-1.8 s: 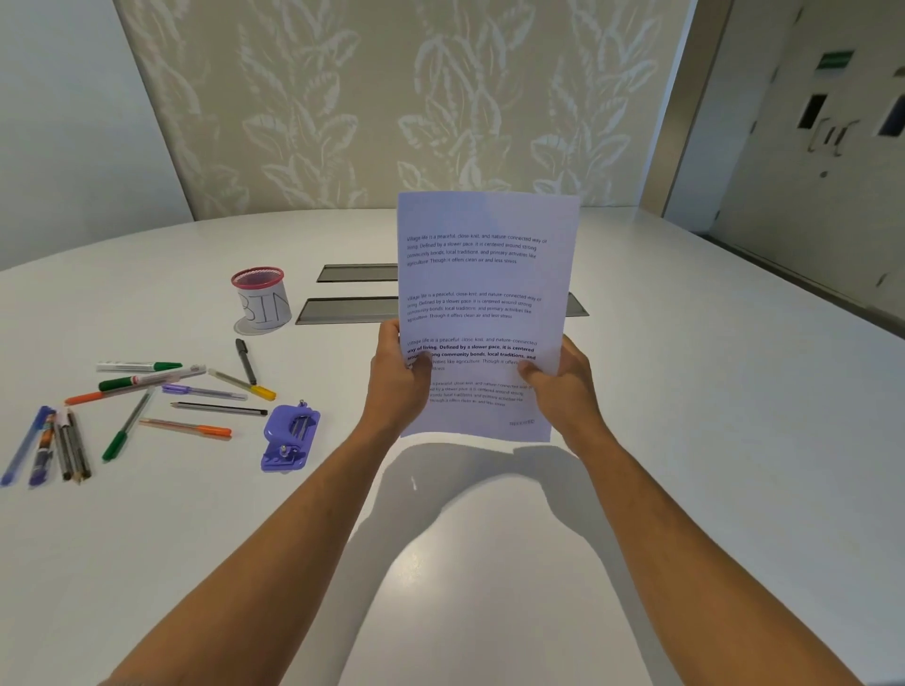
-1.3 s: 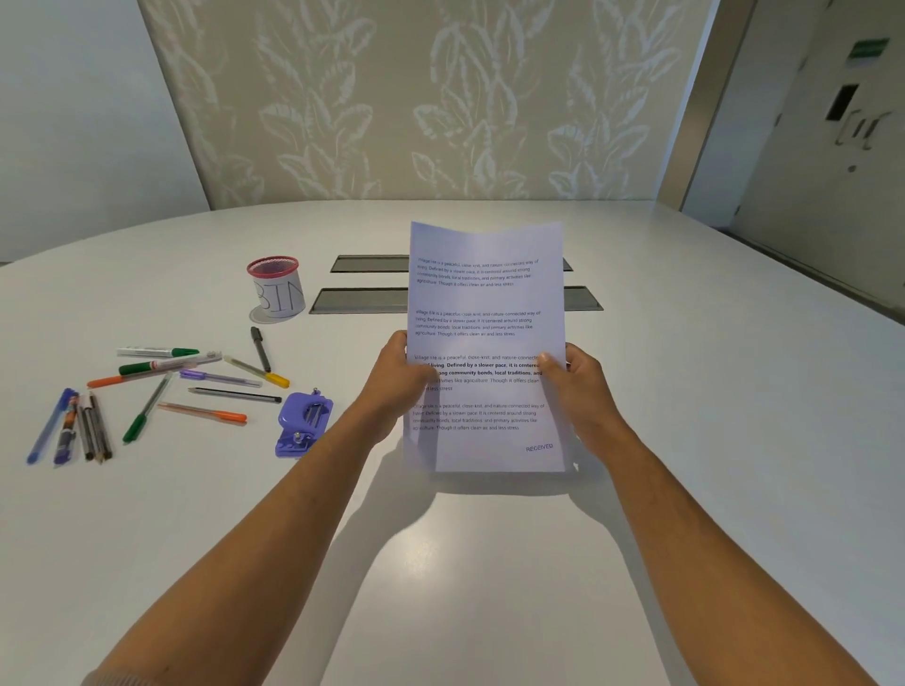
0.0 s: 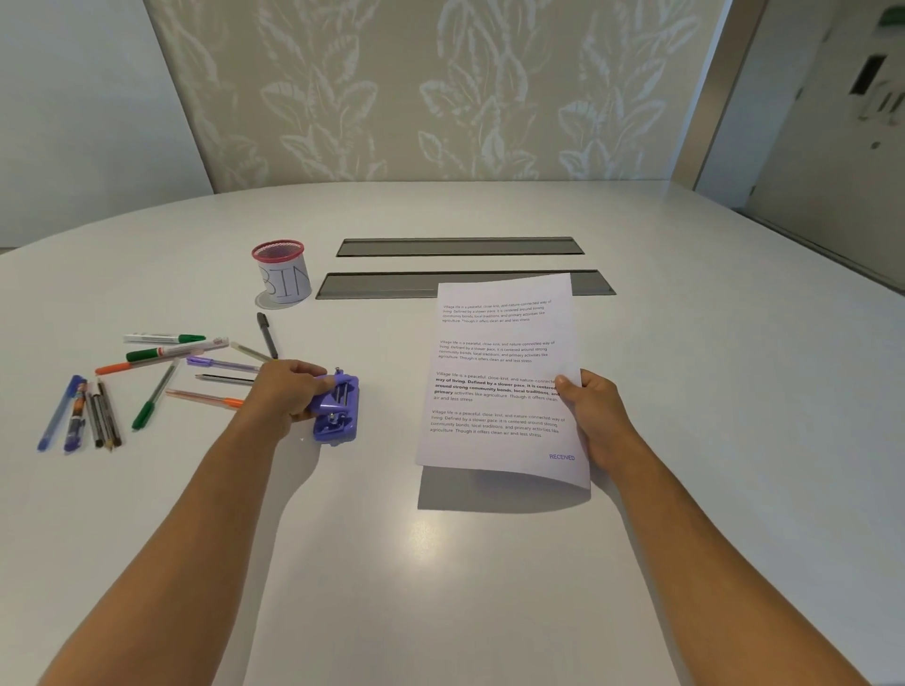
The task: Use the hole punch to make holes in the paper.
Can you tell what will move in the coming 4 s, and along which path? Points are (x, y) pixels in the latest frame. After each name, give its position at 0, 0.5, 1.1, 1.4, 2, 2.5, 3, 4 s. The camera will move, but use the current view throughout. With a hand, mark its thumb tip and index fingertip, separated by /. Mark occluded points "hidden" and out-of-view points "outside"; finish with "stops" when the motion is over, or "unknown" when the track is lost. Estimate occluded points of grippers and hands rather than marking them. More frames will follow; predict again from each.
printed white paper sheets: (503, 375) (528, 395) (539, 392) (534, 390) (530, 393) (521, 398) (519, 401) (515, 404)
purple hole punch: (335, 406) (427, 396) (444, 396) stops
left hand: (336, 380)/(328, 377) (423, 370)/(418, 366) (447, 372)/(437, 369) (448, 367)/(436, 371) (437, 355)/(432, 375) (439, 357)/(434, 378) (441, 356)/(436, 378) (438, 367)/(430, 370)
right hand: (558, 379)/(546, 374) (581, 388)/(571, 389) (590, 387)/(581, 389) (583, 388)/(573, 389) (577, 389)/(567, 389) (569, 389)/(560, 391) stops

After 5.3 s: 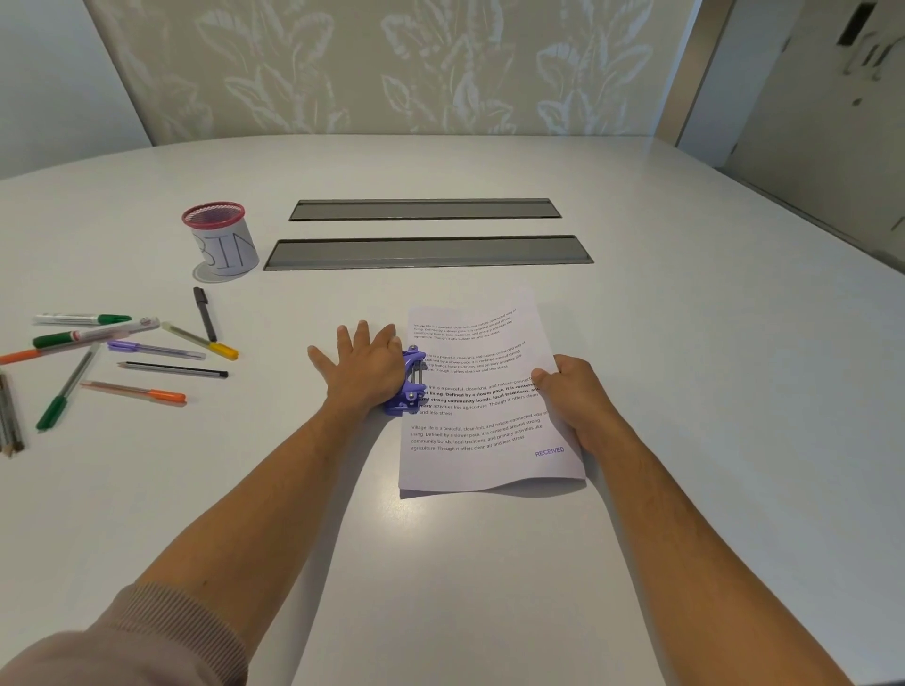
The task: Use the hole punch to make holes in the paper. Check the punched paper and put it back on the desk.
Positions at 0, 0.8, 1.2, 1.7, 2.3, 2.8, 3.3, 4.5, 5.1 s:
printed white paper sheets: (481, 386) (483, 381) (490, 379) (496, 373) (508, 371) (521, 361) (563, 262) (566, 239) (562, 240)
purple hole punch: (403, 382) (400, 383) (398, 384) (374, 383) (363, 379) stops
left hand: (393, 339)/(388, 325) (405, 328)/(384, 338) (402, 349)/(397, 354) (368, 345)/(369, 350) (367, 321)/(354, 322) (460, 345)/(437, 327) (500, 277)/(483, 249) (527, 296)/(506, 270) (548, 296)/(510, 271)
right hand: (536, 371)/(524, 369) (537, 370)/(524, 369) (544, 371)/(532, 370) (552, 370)/(540, 370) (563, 371)/(551, 369) (580, 366)/(565, 359) (632, 285)/(628, 271) (611, 321)/(623, 308) (631, 320)/(640, 292)

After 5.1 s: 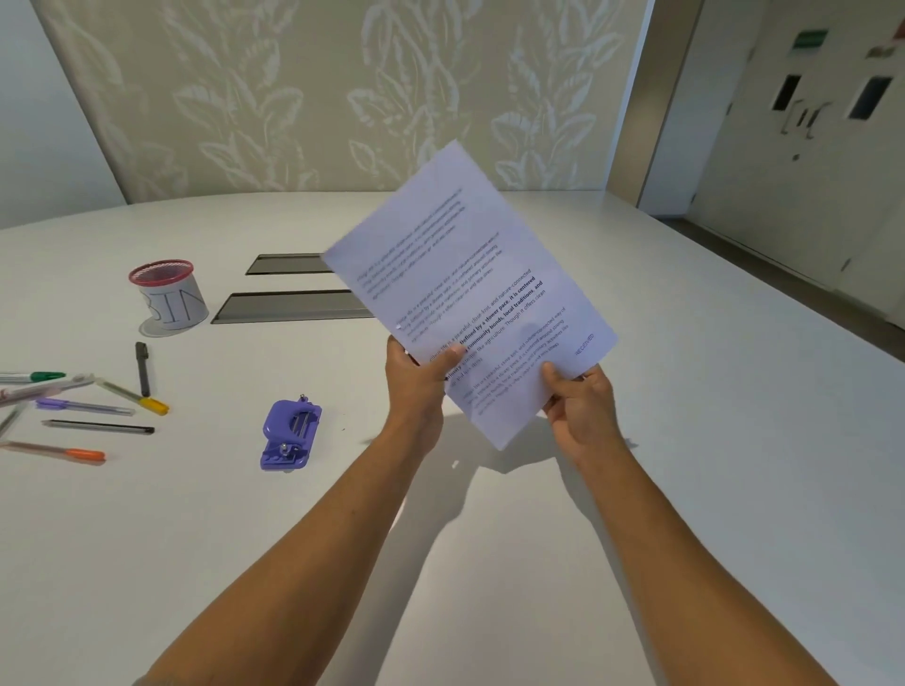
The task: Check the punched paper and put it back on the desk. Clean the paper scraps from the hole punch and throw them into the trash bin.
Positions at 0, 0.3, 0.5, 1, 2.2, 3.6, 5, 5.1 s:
printed white paper sheets: (474, 294) (500, 311) (499, 323) (482, 356) (505, 309) (522, 378) (523, 366) (523, 366)
left hand: (460, 347)/(426, 324) (394, 312)/(386, 297) (401, 321)/(399, 303) (397, 367)/(383, 337) (437, 339)/(427, 331) (473, 365)/(455, 352) (403, 350)/(401, 352) (371, 350)/(370, 353)
right hand: (544, 368)/(552, 341) (586, 354)/(589, 326) (592, 344)/(595, 318) (564, 364)/(571, 343) (559, 381)/(564, 357) (600, 392)/(594, 378) (495, 366)/(498, 355) (463, 374)/(464, 361)

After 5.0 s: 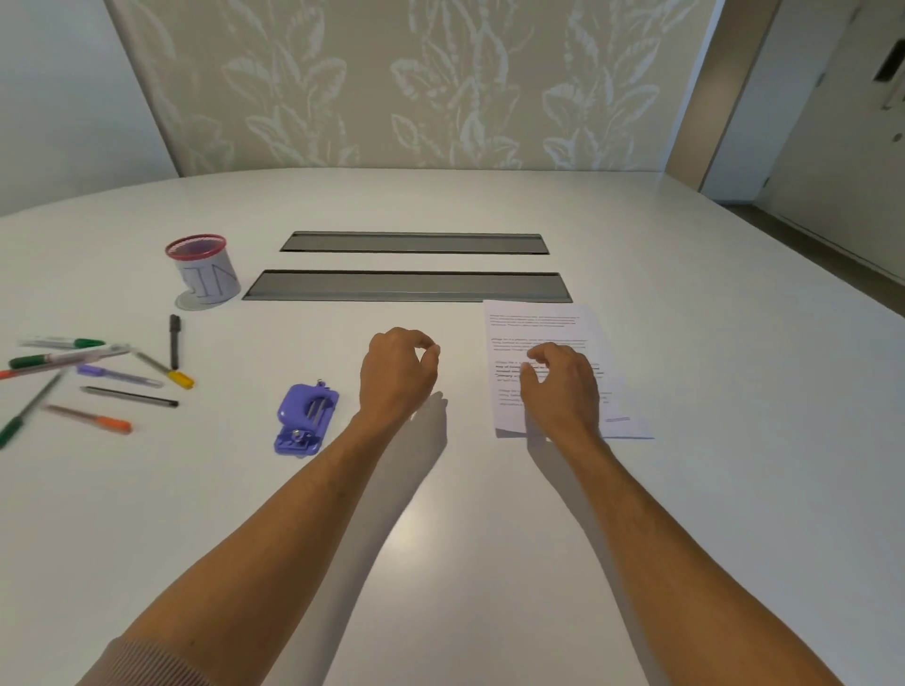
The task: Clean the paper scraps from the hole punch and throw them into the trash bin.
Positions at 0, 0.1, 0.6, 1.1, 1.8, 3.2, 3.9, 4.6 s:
purple hole punch: (305, 417) (305, 417) (302, 420) (274, 406) (226, 408) stops
left hand: (425, 341)/(423, 342) (391, 339)/(391, 341) (317, 388)/(303, 375) (296, 376)/(287, 366) (309, 373)/(305, 357) (348, 399)/(353, 396) (347, 399)/(351, 400) (401, 398)/(416, 401)
right hand: (523, 364)/(527, 352) (486, 370)/(490, 356) (405, 413)/(412, 417) (405, 414)/(409, 430) (405, 413)/(413, 431) (402, 413)/(413, 407) (415, 378)/(415, 376) (456, 378)/(403, 363)

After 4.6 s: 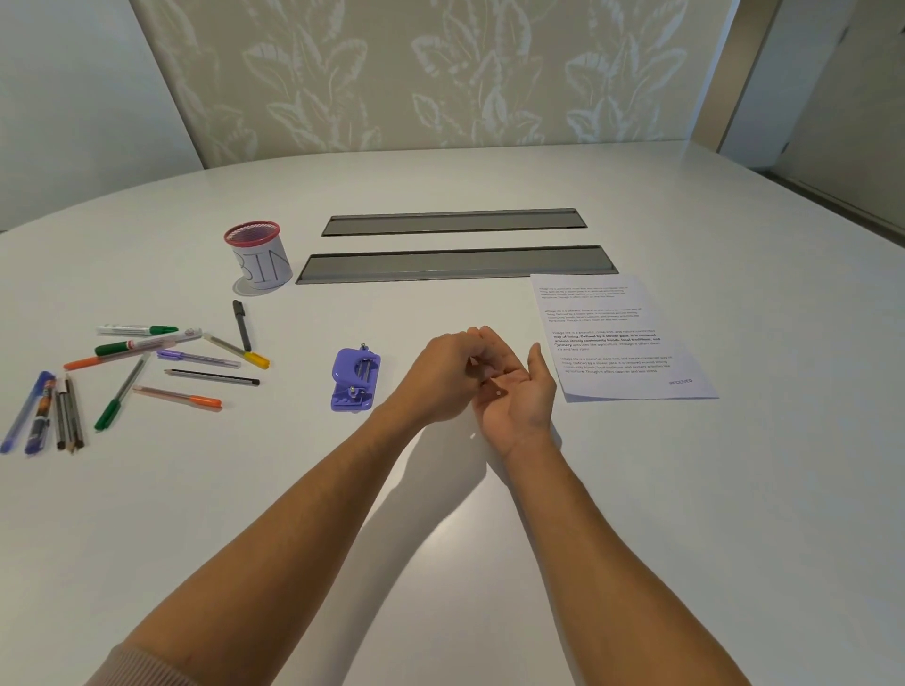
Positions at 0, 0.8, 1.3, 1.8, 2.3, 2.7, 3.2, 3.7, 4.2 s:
left hand: (481, 366)/(495, 369) (407, 385)/(423, 390) (414, 382)/(417, 389) (435, 383)/(428, 390) (505, 385)/(510, 391) (505, 375)/(509, 373) (378, 344)/(373, 338) (355, 360)/(349, 345) (358, 354)/(346, 343)
right hand: (529, 346)/(478, 334) (531, 345)/(482, 342) (527, 344)/(480, 344) (526, 348)/(478, 348) (528, 351)/(478, 346) (530, 350)/(479, 342) (517, 342)/(469, 343) stops

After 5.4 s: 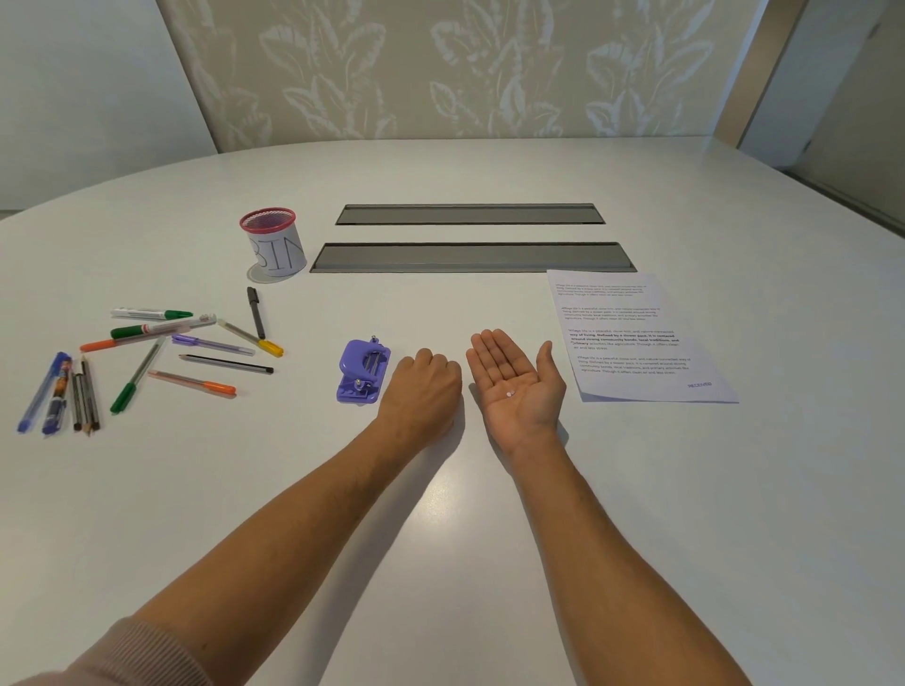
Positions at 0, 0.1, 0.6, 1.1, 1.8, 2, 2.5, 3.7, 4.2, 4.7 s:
purple hole punch: (363, 371) (363, 371) (363, 371) (363, 371) (371, 357) (367, 368) (378, 348) (447, 377) (447, 377) hidden
tiny white paper scraps: (509, 395) (509, 395) (504, 393) (504, 392) (503, 392) (503, 394) (504, 389) (506, 382) (436, 318) (351, 252)
left hand: (446, 385)/(440, 384) (448, 383)/(440, 382) (482, 358)/(477, 374) (478, 353)/(475, 355) (362, 345)/(348, 336) (362, 349)/(346, 339) (372, 331)/(355, 324) (333, 347)/(337, 344) (338, 352)/(339, 353) (344, 325)/(341, 309)
right hand: (538, 340)/(487, 337) (538, 341)/(488, 337) (535, 341)/(483, 338) (534, 339)/(481, 334) (529, 337)/(477, 336) (528, 338)/(476, 337) (528, 336)/(478, 334) (531, 325)/(484, 325) (455, 259)/(411, 265) (360, 201)/(325, 213)

